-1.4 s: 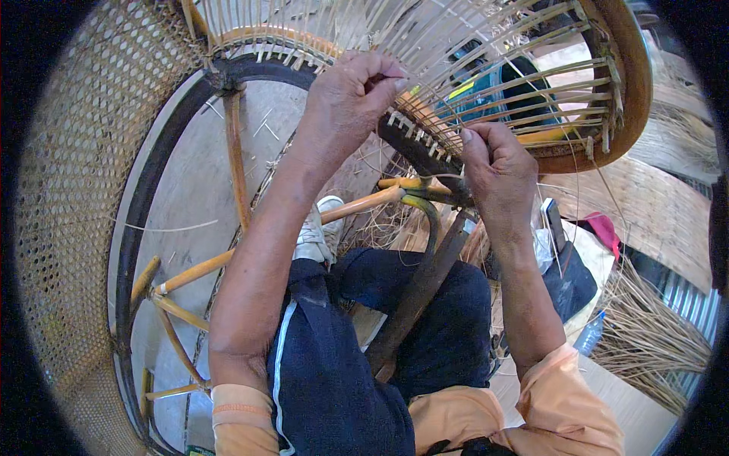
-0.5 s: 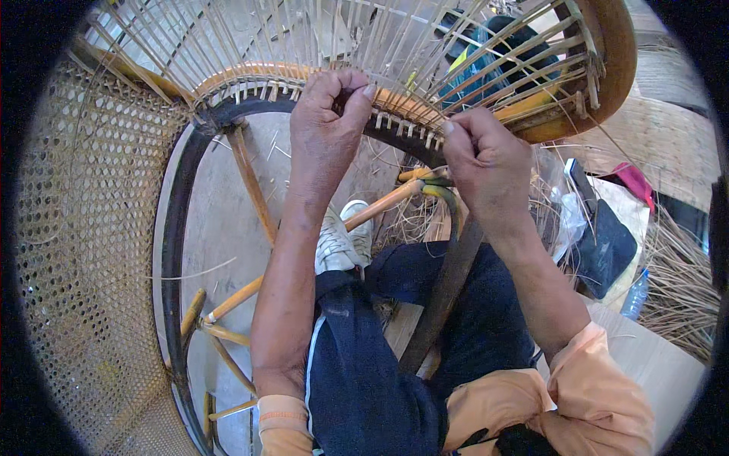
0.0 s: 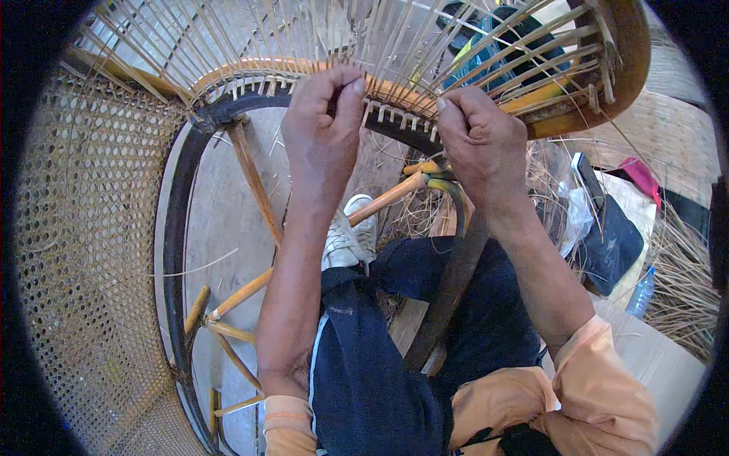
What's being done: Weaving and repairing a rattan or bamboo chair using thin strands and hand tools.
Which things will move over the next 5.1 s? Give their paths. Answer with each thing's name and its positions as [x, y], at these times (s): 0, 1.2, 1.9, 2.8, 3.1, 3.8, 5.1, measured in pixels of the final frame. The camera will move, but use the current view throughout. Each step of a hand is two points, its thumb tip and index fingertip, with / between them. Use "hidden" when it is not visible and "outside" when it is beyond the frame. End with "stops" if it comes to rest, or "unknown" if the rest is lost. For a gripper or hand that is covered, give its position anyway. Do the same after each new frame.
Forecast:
thin rattan strand: [401, 88] [392, 89] [395, 86] [380, 85] [383, 84] [384, 82] [374, 76]
left hand: [364, 89]/[360, 85] [354, 78]/[348, 67] [355, 81]/[350, 73] [329, 73]/[321, 65] [330, 71]/[321, 60] [333, 68]/[326, 63] [297, 51]/[294, 45]
right hand: [446, 101]/[448, 110] [434, 111]/[442, 112] [435, 105]/[442, 109] [436, 107]/[439, 105] [444, 109]/[446, 107] [442, 107]/[443, 108] [448, 103]/[445, 101]

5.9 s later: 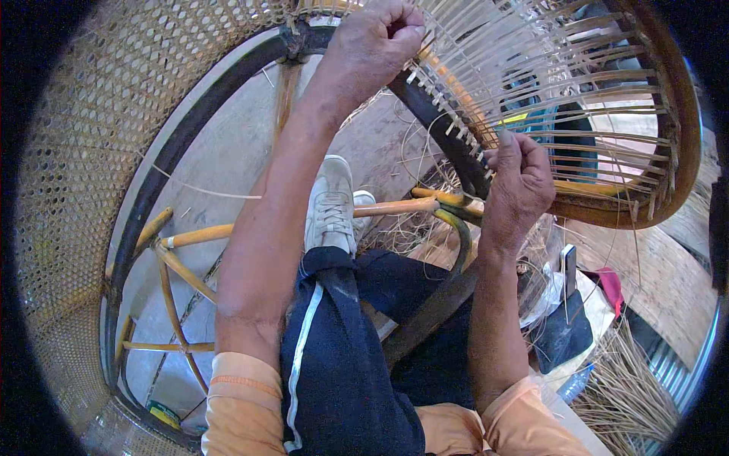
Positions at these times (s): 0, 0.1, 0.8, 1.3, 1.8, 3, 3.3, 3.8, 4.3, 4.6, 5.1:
thin rattan strand: [466, 83] [461, 83] [462, 78] [460, 76] [460, 75] [465, 92] [460, 80] [460, 75] [455, 70] [456, 69] [452, 57]
left hand: [422, 35]/[424, 40] [409, 28]/[408, 31] [409, 26]/[407, 25] [405, 16]/[400, 3] [398, 19]/outside [409, 15]/outside [401, 16]/[394, 14] [408, 26]/[406, 26] [395, 13]/[391, 3] [397, 5]/[390, 3] outside/[396, 4]
right hand: [507, 134]/[505, 136] [507, 141]/[503, 144] [512, 143]/[506, 145] [513, 150]/[505, 151] [511, 150]/[506, 149] [511, 150]/[505, 150] [509, 152]/[503, 153] [513, 144]/[508, 141] [502, 148]/[501, 145] [510, 145]/[505, 142] [495, 134]/[494, 136]

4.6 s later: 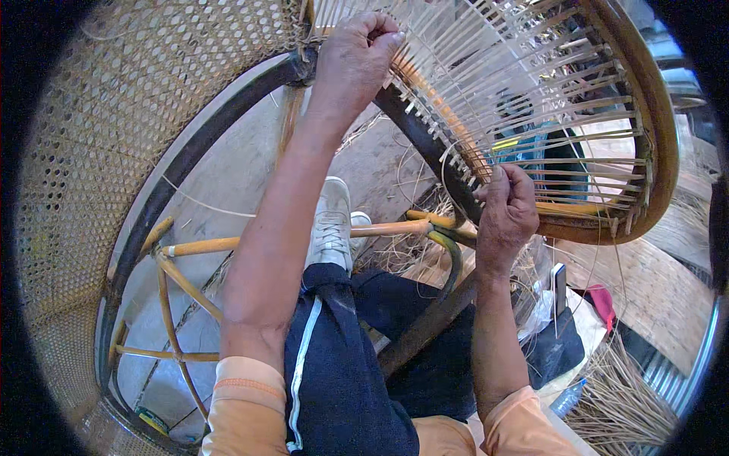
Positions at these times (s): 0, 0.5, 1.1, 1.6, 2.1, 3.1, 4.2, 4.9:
thin rattan strand: [451, 99] [448, 88] [414, 83] [395, 88] hidden hidden hidden hidden
knife with black handle: hidden hidden hidden hidden hidden [460, 385] [465, 377] [539, 291]
left hand: [400, 37]/[393, 35] [402, 20]/[399, 36] outside/[338, 7] [109, 57]/[127, 66] unknown
right hand: [500, 170]/[495, 167] [485, 160]/[485, 162] [420, 227]/[432, 194] [422, 186]/[471, 147] [426, 190]/[455, 151] [464, 389]/[471, 380] [475, 381]/[474, 377] [520, 311]/[493, 284]

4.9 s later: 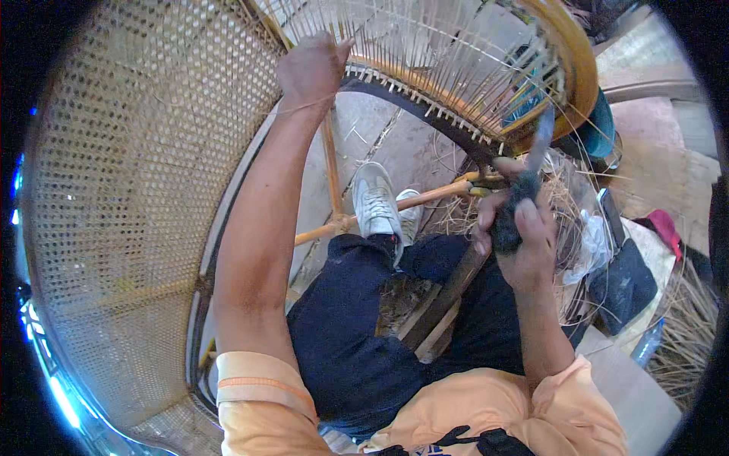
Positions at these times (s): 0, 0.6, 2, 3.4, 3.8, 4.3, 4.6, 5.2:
knife with black handle: [526, 182] [453, 101] [391, 83] [479, 158] [518, 190] [541, 299] [544, 338] [544, 341]
left hand: [346, 45]/[322, 52] [340, 54]/[325, 70] [336, 56]/[324, 64] [328, 63]/[324, 65] [334, 68]/[325, 67] [340, 91]/[324, 72] [363, 116]/[352, 103] [370, 85]/[374, 56]
right hand: [510, 203]/[486, 190] [444, 130]/[453, 118] [394, 109]/[403, 100] [494, 176]/[497, 180] [528, 221]/[533, 206] [539, 344]/[546, 334] [540, 349]/[545, 338] [577, 134]/[579, 120]

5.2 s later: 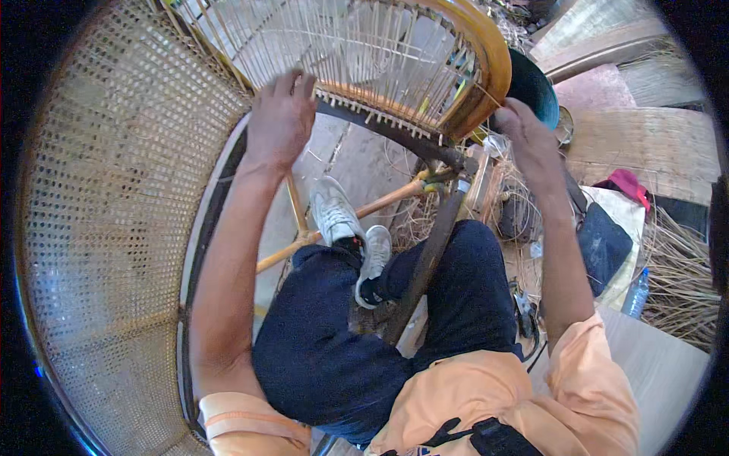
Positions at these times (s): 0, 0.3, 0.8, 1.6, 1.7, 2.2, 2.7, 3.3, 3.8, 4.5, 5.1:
long rattan strand: [427, 62] [458, 111] [468, 129] [469, 133] [471, 133] [456, 125] [417, 114] [419, 112] [421, 87] [409, 54] [392, 45]
left hand: [312, 103]/[313, 77] [337, 68]/[353, 40] [341, 96]/[355, 75] [352, 100]/[362, 77] [357, 102]/[358, 78] [312, 108]/[317, 86] [192, 82]/[190, 68] [185, 75]/[184, 76] [79, 101]/[76, 106] unknown
right hand: [504, 108]/[507, 97] [478, 149]/[483, 152] [494, 179]/[501, 182] [500, 186]/[506, 191] [505, 184]/[511, 190] [530, 187]/[530, 184] [526, 200]/[526, 198] [550, 214]/[549, 213] [546, 151]/[546, 151] [577, 127]/[575, 120] [450, 322]/[445, 313]

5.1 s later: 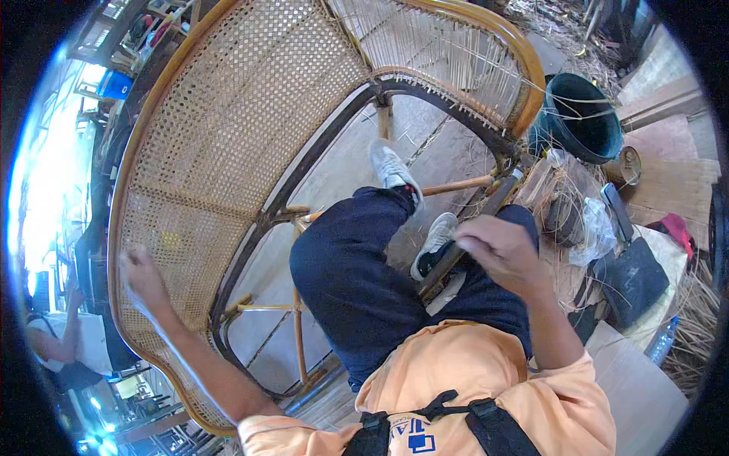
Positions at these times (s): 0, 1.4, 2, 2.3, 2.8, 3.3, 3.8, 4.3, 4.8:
thin rattan strand: hidden [400, 89] [419, 67] [422, 67] [420, 64] [417, 59] [412, 58] [412, 57] [406, 67]
left hand: [141, 241]/[136, 243] [383, 91]/[384, 89] [404, 63]/[401, 53] [409, 67]/[403, 55] [405, 57]/[404, 61] [401, 58]/[399, 56] [398, 60]/[396, 59] [395, 56]/[391, 56] [386, 59]/[384, 54]
right hand: [473, 241]/[471, 234] [412, 99]/[410, 94] [431, 72]/[433, 72] [434, 72]/[437, 72] [435, 71]/[437, 74] [428, 65]/[433, 68] [427, 65]/[432, 66] [425, 64]/[429, 65] [418, 65]/[426, 68]

